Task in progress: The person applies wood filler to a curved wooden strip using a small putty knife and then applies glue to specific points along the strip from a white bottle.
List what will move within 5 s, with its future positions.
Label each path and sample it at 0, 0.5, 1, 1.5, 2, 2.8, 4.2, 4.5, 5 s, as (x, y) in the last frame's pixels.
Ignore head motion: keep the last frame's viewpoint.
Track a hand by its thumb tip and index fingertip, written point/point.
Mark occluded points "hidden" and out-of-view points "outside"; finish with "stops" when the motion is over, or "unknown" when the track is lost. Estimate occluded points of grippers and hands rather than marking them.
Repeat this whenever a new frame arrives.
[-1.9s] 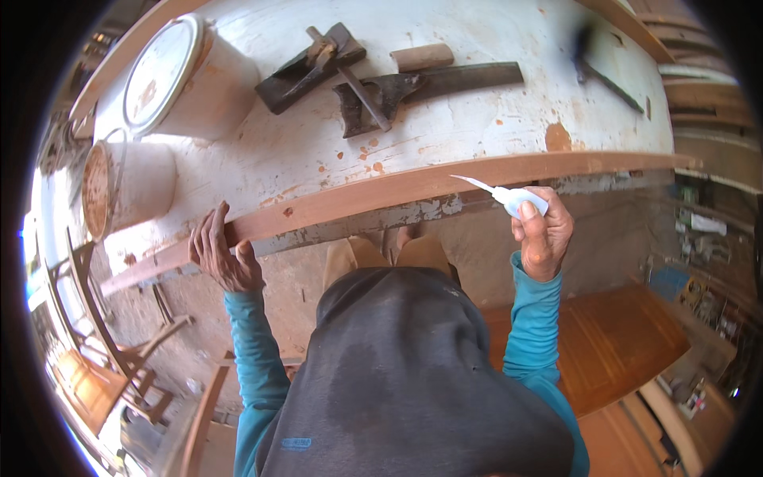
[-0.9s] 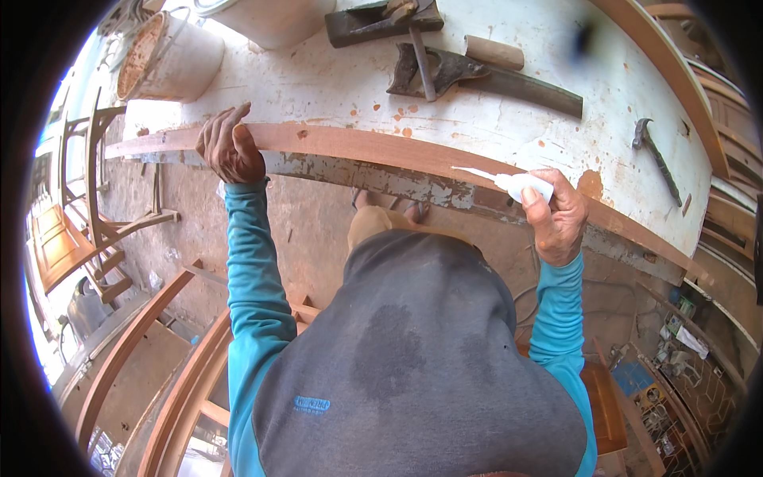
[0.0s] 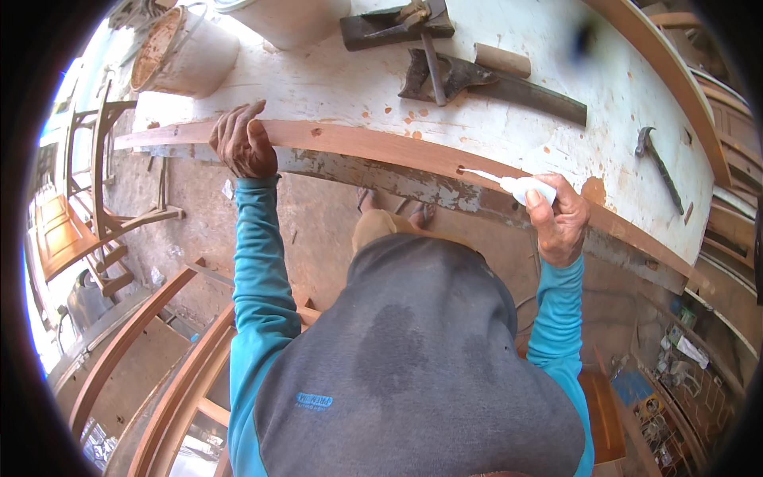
white glue bottle with thin nozzle: (528, 191) (528, 185) (554, 197) (508, 269) (519, 307) (653, 270) (640, 238) stops
left hand: (257, 119)/(261, 99) (263, 115)/(261, 103) (285, 107)/(277, 97) (309, 192)/(317, 176) (425, 301)/(414, 283) (564, 161)/(559, 144) (561, 159)/(550, 148) stops
right hand: (531, 192)/(525, 184) (531, 188)/(526, 179) (558, 198)/(548, 187) (511, 277)/(502, 268) (520, 316)/(512, 302) (656, 274)/(651, 262) (640, 243)/(637, 234) stops

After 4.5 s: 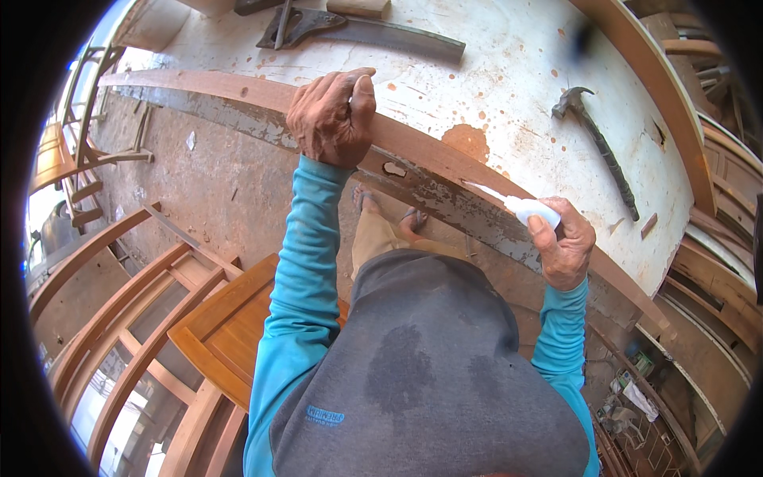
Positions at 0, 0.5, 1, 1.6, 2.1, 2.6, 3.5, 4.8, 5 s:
white glue bottle with thin nozzle: (533, 213) (536, 213) (562, 216) (633, 297) (615, 288) (617, 260) (606, 256) (640, 267) (667, 297)
left hand: (363, 78)/(368, 72) (364, 78)/(369, 73) (358, 78)/(365, 71) (341, 82)/(353, 75) (348, 61)/(352, 63) (355, 42)/(340, 54) (341, 41)/(325, 50) (330, 40)/(317, 50) (321, 39)/(311, 50)
right hand: (533, 218)/(531, 208) (536, 217)/(534, 207) (562, 221)/(557, 206) (640, 311)/(632, 288) (623, 291)/(615, 279) (621, 263)/(613, 253) (609, 259)/(605, 250) (642, 269)/(638, 257) (672, 303)/(667, 288)

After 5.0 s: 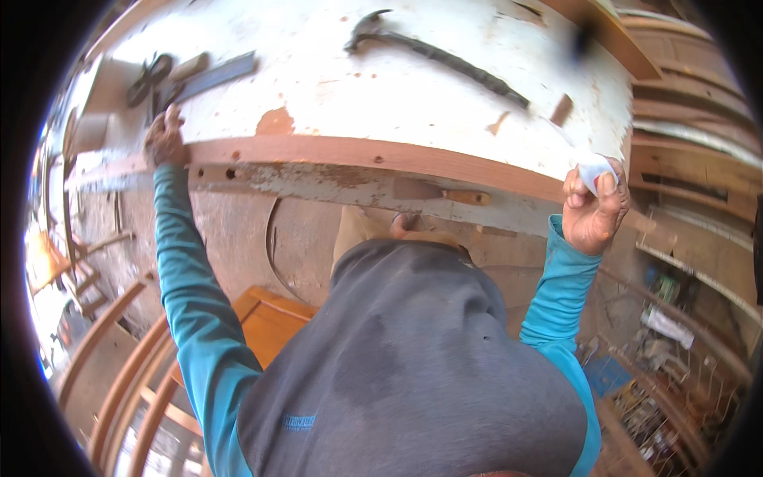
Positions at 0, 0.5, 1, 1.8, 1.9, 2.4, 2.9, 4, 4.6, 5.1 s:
white glue bottle with thin nozzle: (595, 172) (624, 258) (616, 214) (598, 194) (597, 195) (597, 195) (596, 193) (599, 241) (615, 259) (621, 260)
left hand: (170, 108)/(175, 116) (166, 107)/(169, 110) (430, 184)/(435, 123) (491, 188)/(490, 143) (492, 188)/(491, 143) (495, 189)/(493, 144) (492, 188)/(491, 142) (469, 189)/(477, 142) (593, 204)/(590, 174) (589, 196)/(578, 177)
right hand: (607, 176)/(591, 160) (637, 266)/(623, 254) (626, 217)/(615, 207) (602, 194)/(595, 188) (601, 194)/(594, 187) (601, 195)/(592, 190) (600, 194)/(593, 189) (602, 241)/(594, 235) (618, 260)/(611, 257) (624, 262)/(618, 258)

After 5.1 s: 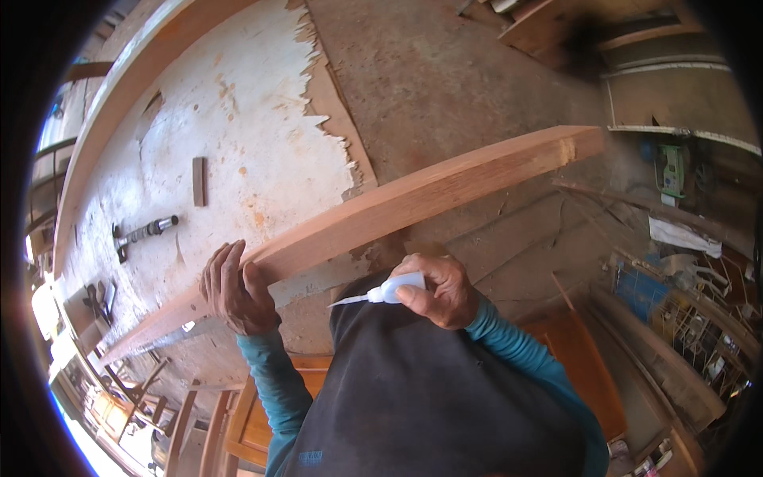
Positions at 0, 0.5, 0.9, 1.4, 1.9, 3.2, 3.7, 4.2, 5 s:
white glue bottle with thin nozzle: (401, 287) (434, 270) (446, 211) (429, 213) (428, 212) (418, 284) (413, 296) (483, 262) (597, 180)
left hand: (251, 261)/(239, 242) (251, 251)/(243, 236) (254, 248)/(245, 233) (263, 239)/(249, 234) (258, 243)/(248, 232) (250, 243)/(247, 235) (255, 245)/(248, 237) (231, 258)/(230, 247) (207, 260)/(212, 244)
right hand: (402, 293)/(396, 285) (434, 272)/(426, 263) (448, 218)/(438, 202) (431, 215)/(422, 202) (428, 215)/(422, 203) (419, 285)/(413, 277) (415, 298)/(407, 290) (488, 266)/(477, 263) (602, 180)/(588, 175)

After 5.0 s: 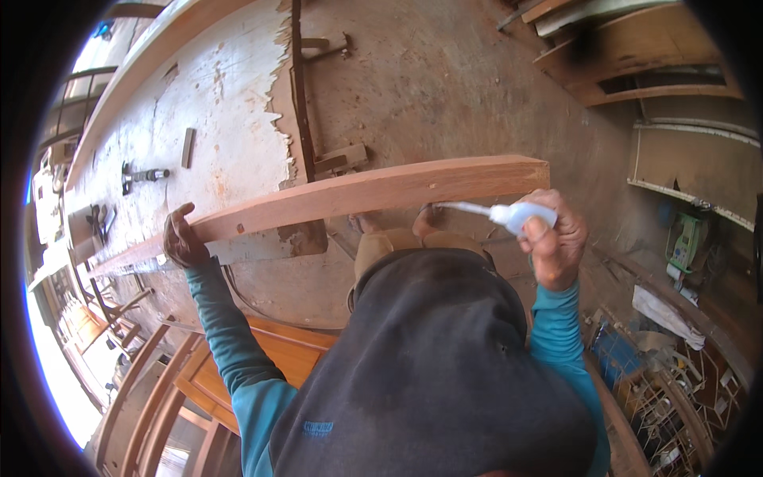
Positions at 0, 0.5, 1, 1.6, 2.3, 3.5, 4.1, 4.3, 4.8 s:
white glue bottle with thin nozzle: (525, 217) (483, 243) (404, 239) (305, 176) (317, 180) (317, 183) (318, 184) (319, 186) (325, 184)
left hand: (175, 216)/(185, 204) (248, 258)/(243, 221) (405, 246)/(413, 217) (312, 178)/(307, 158) (322, 182)/(316, 167) (327, 186)/(318, 174) (330, 186)/(321, 175) (323, 187)/(321, 168) (331, 188)/(325, 174)
right hand: (528, 218)/(516, 210) (489, 243)/(472, 234) (464, 238)/(472, 206) (521, 196)/(542, 161) (519, 212)/(523, 165) (490, 213)/(496, 168) (483, 216)/(488, 170) (482, 220)/(493, 174) (470, 218)/(471, 170)

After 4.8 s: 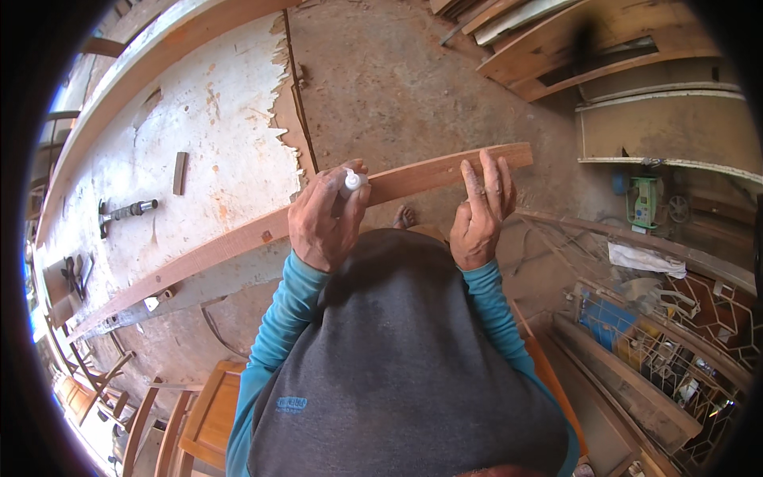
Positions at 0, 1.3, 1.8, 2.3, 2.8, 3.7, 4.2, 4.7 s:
right hand: (473, 201)/(470, 160) (473, 197)/(461, 162) (464, 205)/(471, 167) (462, 200)/(466, 163) (457, 201)/(460, 165) (446, 208)/(458, 171) (452, 206)/(467, 170) (445, 205)/(462, 169)

